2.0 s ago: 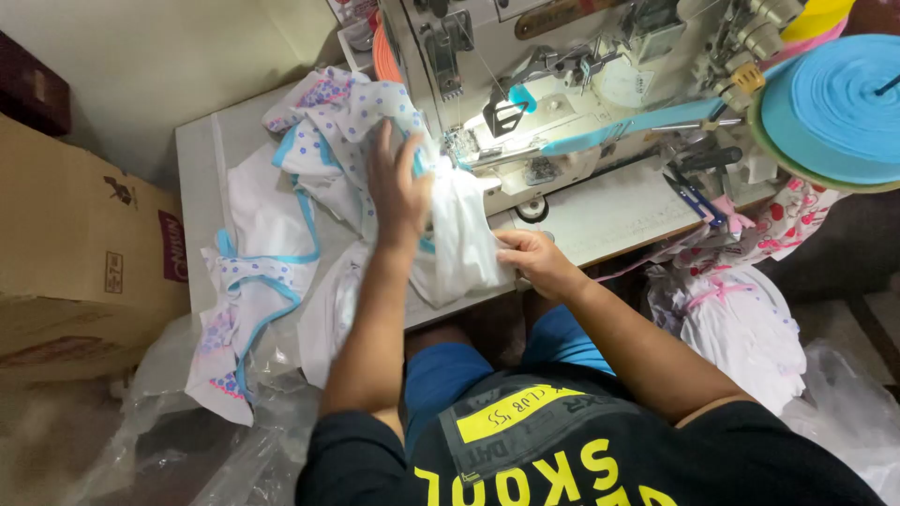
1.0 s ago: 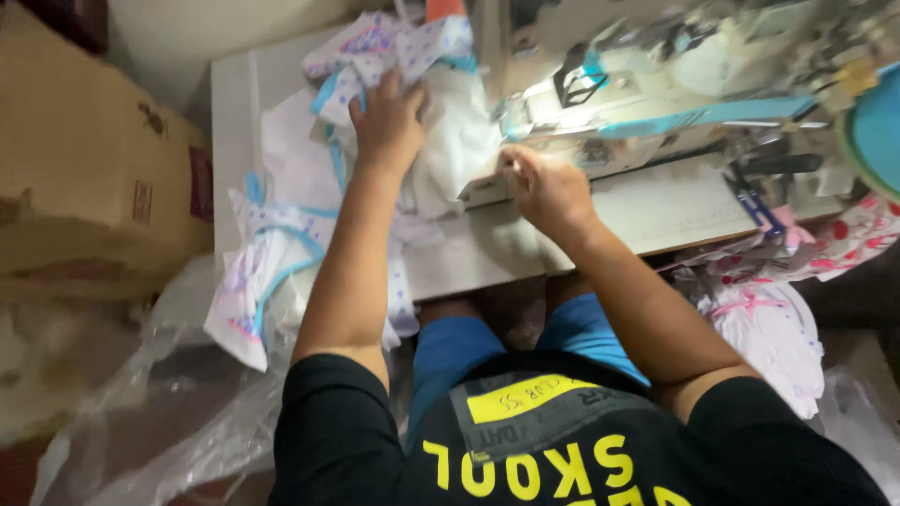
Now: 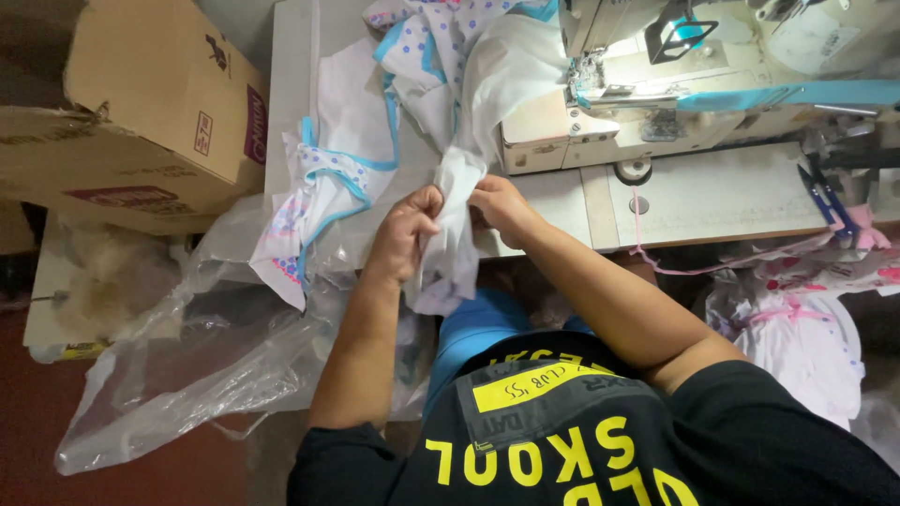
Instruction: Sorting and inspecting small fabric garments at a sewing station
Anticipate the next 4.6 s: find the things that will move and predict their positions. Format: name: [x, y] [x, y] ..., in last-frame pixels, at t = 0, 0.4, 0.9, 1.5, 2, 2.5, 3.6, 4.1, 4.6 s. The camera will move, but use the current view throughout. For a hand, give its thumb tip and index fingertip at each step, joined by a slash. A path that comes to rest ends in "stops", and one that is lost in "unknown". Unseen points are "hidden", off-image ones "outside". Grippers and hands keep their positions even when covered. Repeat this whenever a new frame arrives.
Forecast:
white polka-dot garment panel: [450, 232] [384, 196] [406, 240] [413, 240] [420, 235] [565, 199] [619, 136] [608, 158] [605, 203]
left hand: [435, 230]/[431, 217] [294, 153]/[288, 145] [376, 211]/[383, 194] [373, 247]/[374, 239] [379, 173]/[378, 176] [533, 100]/[531, 108] [489, 145]/[477, 127] [549, 204]/[554, 195] [516, 242]/[532, 236]
right hand: [465, 195]/[459, 196] [524, 205]/[522, 207] [529, 292]/[520, 251] [534, 288]/[532, 283] [517, 287]/[503, 254] [563, 211]/[562, 211] [582, 206]/[580, 216] [572, 158]/[573, 163] [698, 172]/[691, 151]

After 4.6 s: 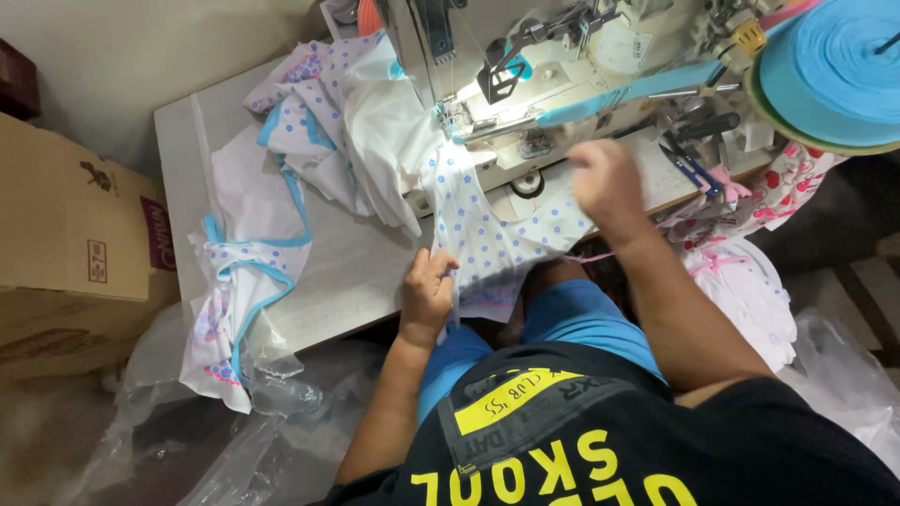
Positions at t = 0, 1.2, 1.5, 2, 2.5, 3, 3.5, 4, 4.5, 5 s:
white polka-dot garment panel: [478, 239] [419, 136] [405, 134] [371, 145] [462, 261] [440, 262] [382, 237] [418, 203] [432, 212] [420, 193]
left hand: [443, 278]/[455, 270] [447, 181]/[440, 153] [395, 125]/[413, 103] [334, 162]/[344, 124] [448, 230]/[436, 183] [421, 315]/[425, 314] unknown
right hand: [582, 173]/[569, 156] [482, 203]/[480, 167] [464, 173]/[455, 165] [482, 194]/[468, 174] [479, 233]/[476, 246] [427, 226]/[442, 232] [400, 289]/[392, 248] [439, 240]/[437, 238] [498, 212]/[497, 216] [506, 207]/[510, 210]

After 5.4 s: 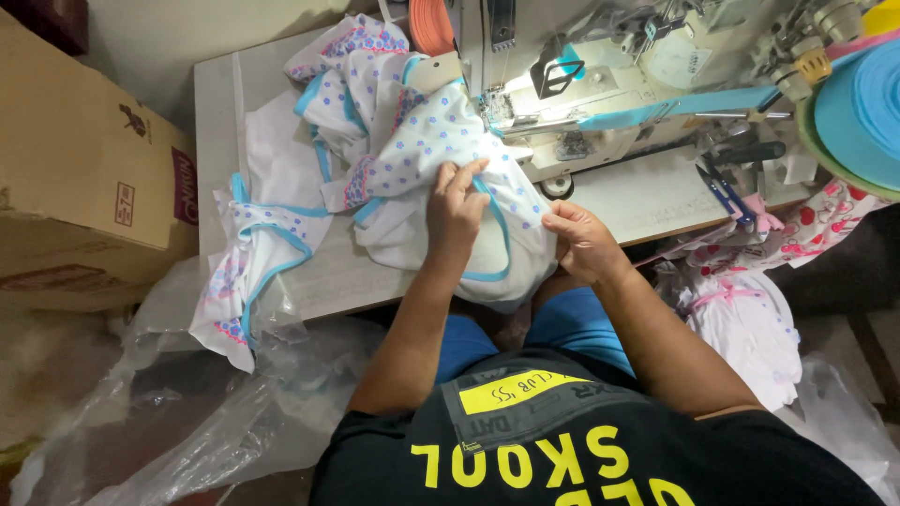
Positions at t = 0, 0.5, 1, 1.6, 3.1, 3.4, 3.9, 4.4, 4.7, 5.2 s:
white dotted garment with blue trim: [352, 101] [352, 101] [352, 101] [352, 101] [352, 101] [335, 97] [306, 161] [65, 404] [222, 353] [252, 329]
white dotted floral garment with blue trim: [267, 221] [267, 221] [267, 221] [267, 221] [267, 221] [267, 221] [267, 221] outside [143, 429] [224, 410]
white polka-dot garment panel: [457, 183] [472, 193] [477, 201] [478, 221] [449, 166] [424, 152] [424, 152] [351, 214] [397, 188] [374, 165]
left hand: [482, 198]/[487, 161] [458, 122]/[458, 90] [459, 243]/[449, 233] [460, 274]/[478, 249] [409, 141]/[440, 124] [353, 114]/[327, 48] [311, 189]/[307, 163] outside [189, 408]/[171, 390] [190, 260]/[201, 247]
right hand: [544, 216]/[544, 220] [512, 208]/[510, 208] [514, 217]/[514, 212] [534, 234]/[528, 198] [511, 163]/[505, 162] [509, 213]/[508, 216] unknown

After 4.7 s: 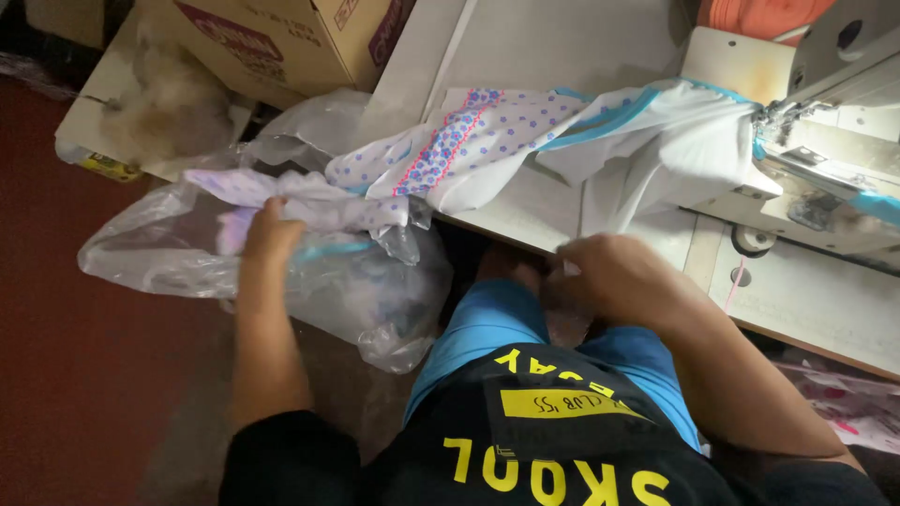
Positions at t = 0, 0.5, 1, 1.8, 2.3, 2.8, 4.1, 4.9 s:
white dotted garment with blue trim: [337, 190] [381, 186] stops
white dotted floral garment with blue trim: [253, 211] [305, 235] [349, 255] stops
white polka-dot garment panel: [605, 141] [598, 105] [602, 126] stops
left hand: [292, 218]/[285, 193] [380, 91]/[395, 84] [359, 314]/[356, 310] [622, 268]/[644, 256] [636, 255]/[655, 243] [636, 256]/[658, 242] [640, 248]/[631, 225] unknown
right hand: [580, 279]/[592, 286] [555, 147]/[556, 116] [617, 271]/[610, 259] [694, 438]/[693, 435] [842, 338]/[885, 321] outside [728, 440]/[747, 448] [783, 435]/[780, 437]

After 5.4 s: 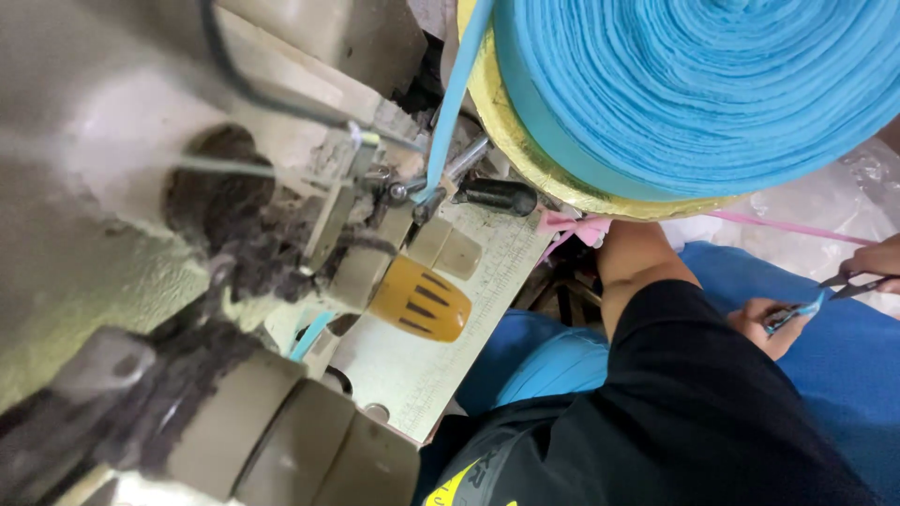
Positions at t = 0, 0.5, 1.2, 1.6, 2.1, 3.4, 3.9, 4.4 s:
white polka-dot garment panel: outside outside outside outside outside outside outside [62, 499]
stack of white floral fabric pieces: [682, 204] [698, 191] [679, 182] [684, 176] [673, 190] outside outside outside
right hand: [611, 176]/[612, 170] [647, 167]/[647, 152] [696, 168]/[698, 146] [605, 182]/[639, 137] [667, 212]/[669, 190] unknown

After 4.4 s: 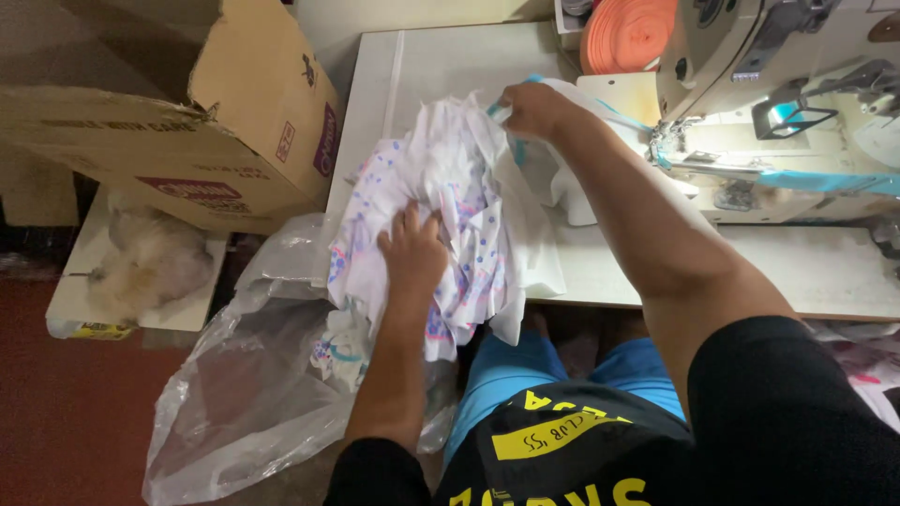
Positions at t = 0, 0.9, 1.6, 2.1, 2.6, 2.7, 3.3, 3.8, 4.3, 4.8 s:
white polka-dot garment panel: [584, 126] [599, 140] stops
stack of white floral fabric pieces: [429, 225] [441, 239] [483, 229] stops
white fabric panel with dotted end: hidden [400, 180] [444, 259] [502, 258] [501, 275] [498, 278] [538, 294] [599, 277] [585, 273] [594, 265]
left hand: [434, 229]/[440, 217] [374, 151]/[373, 136] [377, 154]/[381, 150] [502, 162]/[513, 120] [470, 215]/[476, 219] [464, 243]/[481, 234] [519, 183]/[536, 181] [624, 163]/[635, 155] [609, 166]/[613, 156] [622, 196]/[633, 179]
right hand: [503, 123]/[499, 105] [504, 229]/[504, 208] [552, 253]/[534, 219] [558, 292]/[553, 276] [559, 307]/[556, 302] [559, 320]/[560, 315] [589, 321]/[597, 328] [645, 284]/[653, 292] [637, 277]/[636, 281] [641, 272]/[649, 280]

